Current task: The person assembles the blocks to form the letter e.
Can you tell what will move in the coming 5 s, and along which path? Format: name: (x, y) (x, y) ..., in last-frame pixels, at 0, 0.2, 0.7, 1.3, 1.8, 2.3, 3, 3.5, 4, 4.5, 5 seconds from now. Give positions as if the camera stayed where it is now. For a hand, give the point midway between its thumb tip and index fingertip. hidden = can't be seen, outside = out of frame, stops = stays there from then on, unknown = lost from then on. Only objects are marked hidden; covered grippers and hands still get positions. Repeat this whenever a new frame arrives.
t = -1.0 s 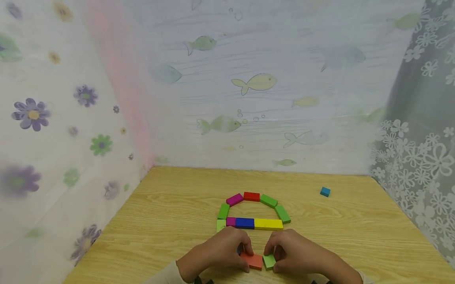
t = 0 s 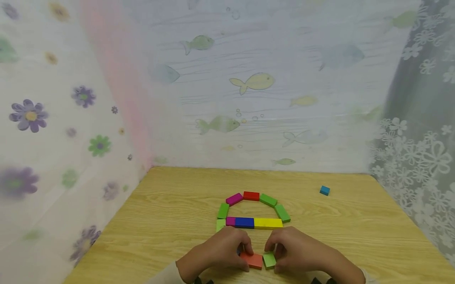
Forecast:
small blue block: (325, 190) (325, 190) (325, 190) hidden hidden (325, 191) (326, 196) (321, 202) (317, 212) (306, 217) (296, 230)
right hand: (268, 260) (270, 252) (281, 217) (300, 186) (314, 181) (319, 191) (321, 198) (320, 205) (315, 214) (303, 219) (293, 231)

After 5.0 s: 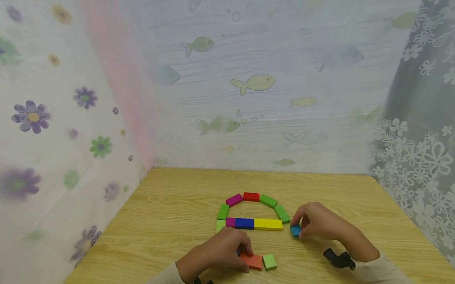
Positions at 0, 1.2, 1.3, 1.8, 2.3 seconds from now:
small blue block: (296, 231) (281, 254) stops
right hand: (293, 232) (278, 256) stops

